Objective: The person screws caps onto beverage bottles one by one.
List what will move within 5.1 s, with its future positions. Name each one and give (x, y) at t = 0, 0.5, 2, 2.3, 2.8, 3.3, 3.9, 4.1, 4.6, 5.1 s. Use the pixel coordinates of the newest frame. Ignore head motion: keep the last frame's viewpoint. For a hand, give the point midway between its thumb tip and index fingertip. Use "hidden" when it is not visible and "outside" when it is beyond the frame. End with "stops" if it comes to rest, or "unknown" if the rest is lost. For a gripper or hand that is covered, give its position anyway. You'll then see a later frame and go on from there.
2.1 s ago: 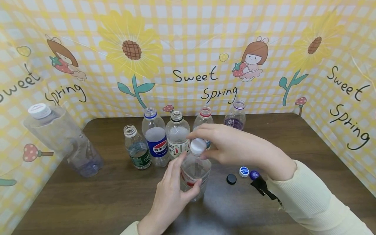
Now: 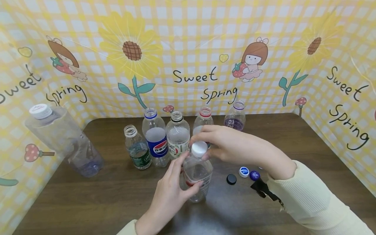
clear bottle with red and white label: (197, 176) (197, 177) (166, 162) (140, 158) (114, 155) (109, 151) (110, 146) (109, 144) (109, 142) (106, 141)
plain white bottle cap: (199, 148) (199, 148) (158, 135) (124, 133) (95, 131) (92, 127) (95, 121) (95, 119) (95, 117) (91, 116)
left hand: (190, 167) (190, 167) (155, 156) (127, 153) (101, 150) (97, 145) (98, 140) (98, 139) (97, 136) (93, 134)
right hand: (191, 151) (191, 152) (215, 137) (230, 139) (254, 150) (253, 163) stops

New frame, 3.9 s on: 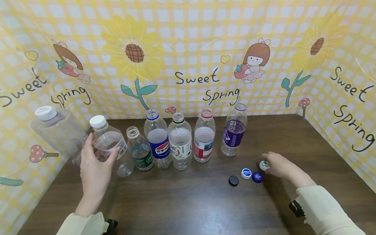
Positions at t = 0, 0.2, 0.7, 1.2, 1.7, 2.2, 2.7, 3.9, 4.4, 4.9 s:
white cap with green logo: (264, 165) (264, 165) (264, 166) (264, 166) (264, 166) (265, 164) (268, 160) (254, 155) (242, 158) (232, 167)
left hand: (101, 141) (101, 140) (99, 137) (96, 135) (95, 136) (98, 138) (122, 140) (132, 144) stops
right hand: (255, 166) (255, 166) (255, 166) (256, 166) (256, 167) (258, 165) (260, 160) (245, 156) (233, 160) (223, 168)

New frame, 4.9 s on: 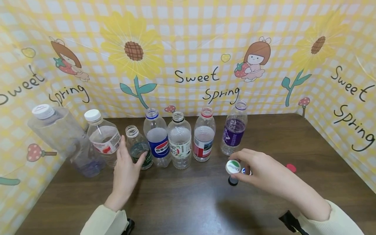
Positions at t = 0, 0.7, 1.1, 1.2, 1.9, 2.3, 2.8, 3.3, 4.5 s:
small bottle with green label: (139, 148) (137, 150) (136, 153) (137, 155) (150, 162) (160, 166) (176, 175) (188, 180) (200, 184)
white cap with green logo: (233, 167) (227, 172) (228, 170) (228, 168) (224, 161) (221, 159) (217, 157) (213, 156) (206, 159)
left hand: (129, 144) (127, 145) (126, 149) (126, 150) (141, 157) (151, 161) (167, 168) (181, 172) (194, 178)
right hand: (223, 168) (218, 174) (219, 172) (219, 170) (215, 164) (213, 162) (208, 159) (203, 158) (198, 159)

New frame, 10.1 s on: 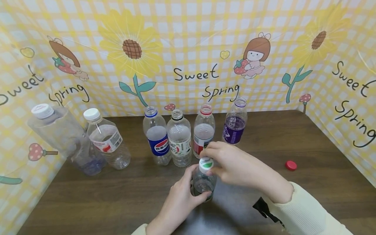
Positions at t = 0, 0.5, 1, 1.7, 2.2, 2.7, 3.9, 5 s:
small bottle with green label: (203, 183) (204, 183) (204, 182) (202, 182) (202, 183) (200, 182) (146, 162) (139, 156)
white cap with green logo: (206, 164) (208, 164) (207, 161) (204, 162) (204, 164) (201, 163) (138, 142) (132, 136)
left hand: (198, 178) (199, 178) (198, 178) (198, 177) (198, 179) (194, 177) (140, 158) (131, 151)
right hand: (198, 164) (200, 164) (197, 162) (195, 165) (195, 166) (202, 154) (248, 161) (240, 170)

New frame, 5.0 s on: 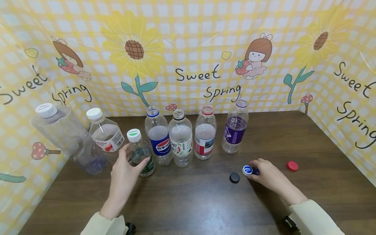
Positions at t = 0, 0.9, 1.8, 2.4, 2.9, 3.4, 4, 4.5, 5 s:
white cap with blue logo: (247, 170) (247, 170) (247, 170) (249, 166) (250, 163) (243, 164) (239, 166) stops
left hand: (133, 150) (132, 146) (130, 148) (124, 147) (126, 137) (139, 123) (148, 119) (149, 122) (147, 123)
right hand: (241, 171) (239, 170) (239, 170) (241, 165) (242, 163) (234, 164) (231, 166) stops

